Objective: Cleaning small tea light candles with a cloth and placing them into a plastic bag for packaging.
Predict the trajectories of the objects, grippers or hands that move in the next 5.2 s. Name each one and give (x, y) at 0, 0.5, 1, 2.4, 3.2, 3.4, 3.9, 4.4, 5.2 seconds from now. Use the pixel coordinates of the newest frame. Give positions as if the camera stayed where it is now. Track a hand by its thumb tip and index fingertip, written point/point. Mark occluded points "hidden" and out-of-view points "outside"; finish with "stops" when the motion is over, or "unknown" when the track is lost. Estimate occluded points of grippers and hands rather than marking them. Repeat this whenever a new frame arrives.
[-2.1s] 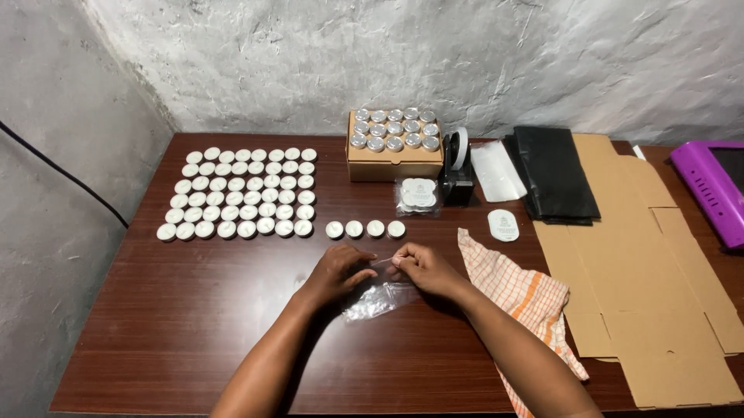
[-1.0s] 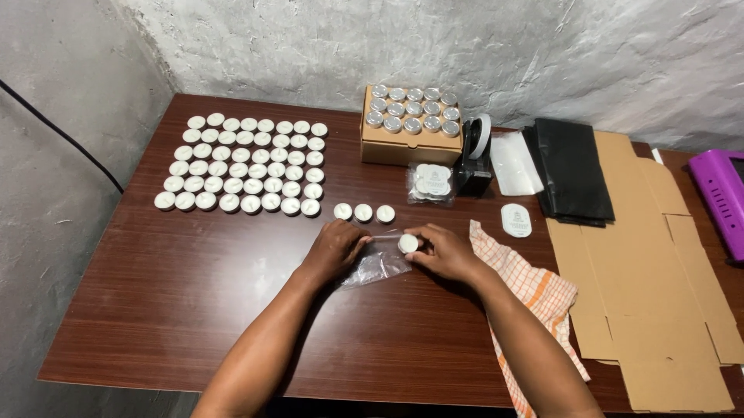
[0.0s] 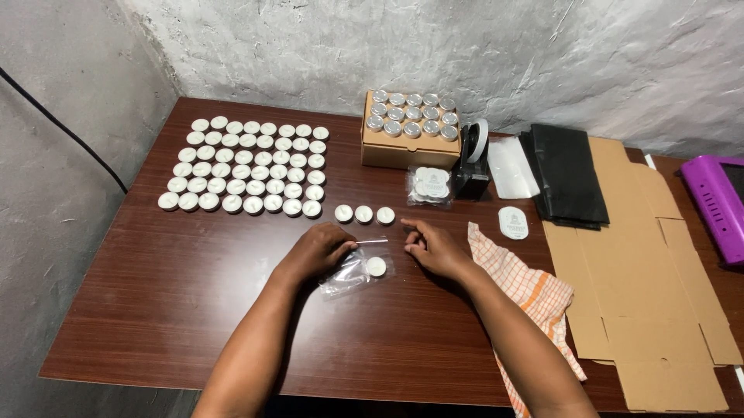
small clear plastic bag: (358, 268) (345, 265) (360, 263) (334, 274) (367, 269) (378, 269) (372, 272) (320, 283) (356, 273)
white tea light candle: (385, 215) (385, 215) (398, 241) (392, 251) stops
white tea light candle: (364, 214) (364, 214) (364, 214) (364, 214) (418, 251) (438, 253) (415, 274) stops
white tea light candle: (343, 214) (343, 214) (343, 214) (343, 214) (343, 214) (343, 214) (343, 214) (343, 214) (397, 245)
left hand: (357, 244)/(356, 244) (343, 239)/(343, 237) (360, 240)/(359, 238) (326, 250)/(326, 248) (365, 244)/(366, 243) (378, 244)/(377, 244) (368, 248)/(368, 246) (309, 261)/(310, 259) (349, 246)/(350, 244)
right hand: (409, 249)/(402, 223) (385, 230)/(388, 203) (400, 255)/(397, 230) (373, 235)/(373, 211) (405, 264)/(402, 240) (410, 266)/(408, 240) (407, 257)/(398, 232) (370, 234)/(368, 215) (398, 258)/(398, 237)

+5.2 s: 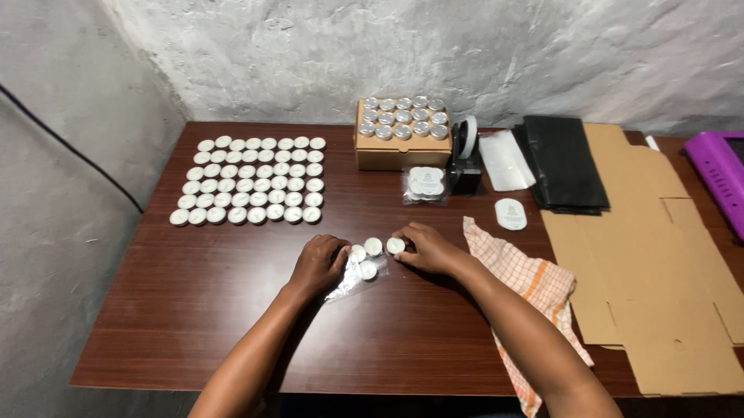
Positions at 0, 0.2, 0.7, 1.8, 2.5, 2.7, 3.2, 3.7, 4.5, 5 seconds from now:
small clear plastic bag: (357, 274) (372, 268) (381, 260) (379, 256) (381, 255) (381, 259) stops
white tea light candle: (367, 269) (367, 269) (402, 259) (366, 253) (367, 255) (365, 258) (362, 263) (359, 266) (355, 271) (356, 273)
white tea light candle: (357, 253) (357, 253) (382, 246) (370, 247) hidden hidden hidden hidden hidden hidden
white tea light candle: (373, 246) (373, 246) (373, 246) (385, 236) (375, 235) (375, 236) (374, 241) (367, 247) stops
white tea light candle: (395, 245) (408, 253) (400, 259) (387, 265) (388, 266) (384, 269) (380, 269) (379, 270) (370, 272) (371, 272)
left hand: (349, 249)/(350, 246) (366, 243)/(366, 240) (378, 280)/(367, 241) (379, 279)/(371, 243) stops
right hand: (397, 257)/(397, 237) (411, 266)/(408, 244) (415, 267)/(408, 241) (427, 260)/(406, 257) (434, 266)/(405, 268) (430, 271)/(398, 268) (416, 280)/(387, 259) (413, 286)/(391, 263) (404, 288)/(382, 259) (405, 293)/(385, 271)

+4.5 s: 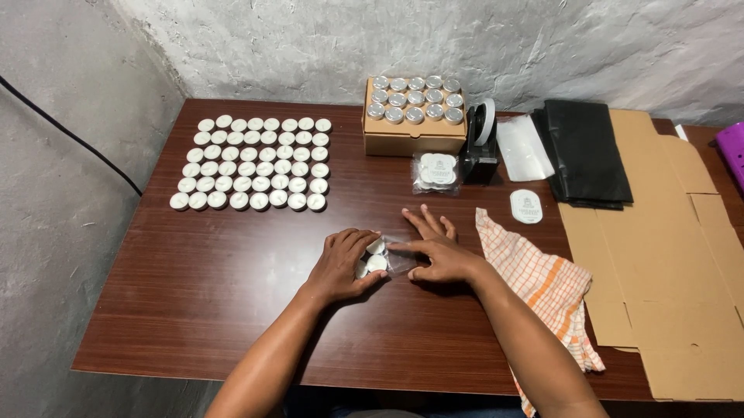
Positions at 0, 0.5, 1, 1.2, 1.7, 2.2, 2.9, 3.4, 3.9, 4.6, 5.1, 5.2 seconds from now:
small clear plastic bag: (385, 257) (385, 257) (386, 257) (385, 257) (391, 251) (403, 267) (406, 279) (406, 279) (405, 277) stops
white tea light candle: (362, 268) (362, 269) hidden hidden hidden hidden (395, 295) stops
white tea light candle: (375, 246) (375, 247) (374, 247) (372, 248) (390, 260) (407, 273) (415, 274) stops
white tea light candle: (377, 265) (377, 265) (376, 265) (375, 264) (379, 263) (404, 295) (416, 294) stops
white printed label card: (525, 206) (525, 206) (525, 206) (525, 206) (525, 206) (523, 206) (529, 205) (534, 204) (457, 202) (404, 238) (406, 252) (405, 254)
left hand: (387, 274)/(380, 236) (387, 274)/(380, 236) (386, 274)/(380, 236) (387, 275)/(381, 236) (391, 270)/(380, 238) (406, 282)/(395, 250) (388, 242)/(387, 239) (389, 243)/(388, 236) (391, 240)/(392, 237) (390, 234)/(391, 230) stops
right hand: (411, 282)/(389, 251) (412, 287)/(392, 263) (404, 286)/(385, 253) (402, 289)/(385, 252) (441, 240)/(439, 236) (522, 208)/(546, 203) (530, 206)/(541, 201) (539, 202)/(544, 199) (463, 209)/(461, 179) (416, 228)/(411, 217) (412, 234)/(402, 228) (411, 237)/(400, 232)

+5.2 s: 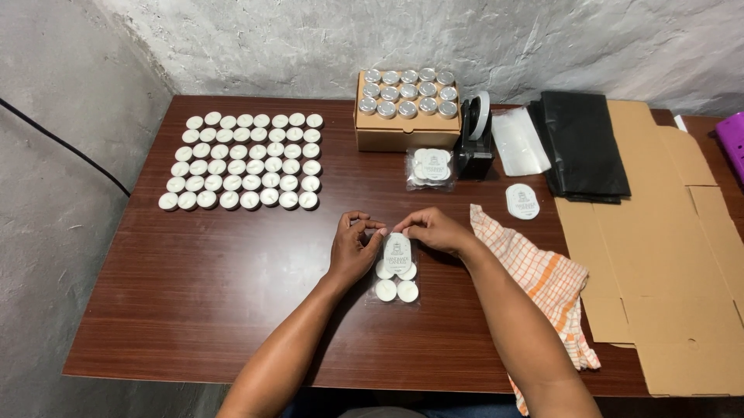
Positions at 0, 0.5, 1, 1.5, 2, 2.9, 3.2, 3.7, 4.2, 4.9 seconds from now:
small clear plastic bag: (396, 271) (396, 273) (398, 274) (400, 273) (389, 249) (388, 232) (389, 232) (394, 231) stops
white tea light candle: (386, 290) (386, 290) (386, 290) (388, 293) (373, 262) hidden hidden hidden hidden hidden
white tea light candle: (407, 290) (407, 290) (407, 290) (407, 294) (390, 274) hidden hidden hidden hidden hidden
white printed label card: (398, 253) (397, 263) (397, 265) (400, 272) (393, 252) (382, 236) (382, 237) (386, 238) (397, 243) (396, 242)
left hand: (384, 232)/(384, 228) (384, 233)/(383, 229) (404, 288)/(397, 219) (400, 313)/(399, 225) (377, 288)/(367, 203) (371, 256)/(366, 229) (377, 253)/(371, 229) (385, 258)/(379, 231) (396, 255)/(381, 235) (382, 221)/(375, 219)
right hand: (405, 234)/(393, 229) (401, 238)/(395, 241) (400, 246)/(398, 245) (402, 252)/(405, 253) (409, 237)/(403, 234) (420, 232)/(417, 211) (413, 232)/(411, 209) (433, 222)/(434, 203) (417, 222)/(418, 223) (421, 220)/(417, 219)

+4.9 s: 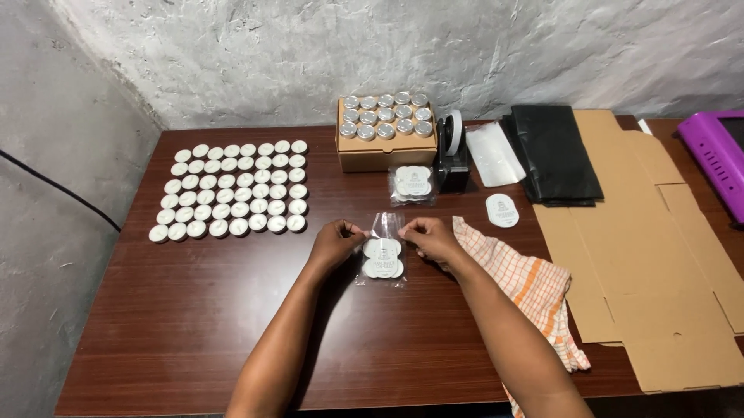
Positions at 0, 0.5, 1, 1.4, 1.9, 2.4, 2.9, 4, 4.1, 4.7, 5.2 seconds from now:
small clear plastic bag: (382, 250) (383, 245) (384, 233) (385, 224) (385, 251) (386, 256) stops
white printed label card: (381, 257) (383, 251) (385, 242) hidden hidden hidden hidden hidden hidden hidden hidden
left hand: (368, 238)/(362, 236) (368, 224)/(366, 221) (366, 220)/(364, 214) (366, 213)/(364, 208) (368, 263)/(367, 259) (367, 270)/(366, 266) (365, 265)/(361, 257) (378, 266)/(380, 261) stops
right hand: (405, 234)/(402, 233) (402, 227)/(399, 222) (406, 218)/(403, 212) (409, 211)/(404, 205) (411, 253)/(406, 250) (410, 263)/(405, 259) (412, 259)/(407, 260) (415, 262)/(409, 249) (415, 262)/(409, 249) (451, 219)/(446, 213) (458, 166)/(460, 168)

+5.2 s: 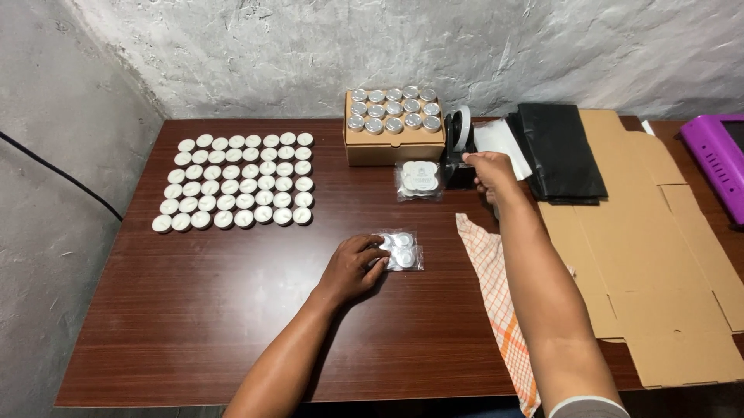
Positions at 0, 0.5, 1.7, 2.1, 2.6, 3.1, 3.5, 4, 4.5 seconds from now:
left hand: (386, 259)/(388, 257) (387, 259)/(389, 256) (386, 259)/(388, 255) (386, 259)/(388, 255) (385, 259)/(388, 255) (384, 259)/(386, 255) (387, 277)/(391, 256) (379, 253)/(380, 240) (380, 250)/(377, 243)
right hand: (467, 161)/(468, 164) (466, 156)/(470, 162) (457, 186)/(457, 184) (405, 243)/(403, 236) (398, 245)/(398, 238) (399, 254)/(399, 244) (400, 268)/(394, 242) (417, 256)/(411, 242) (411, 258)/(410, 244)

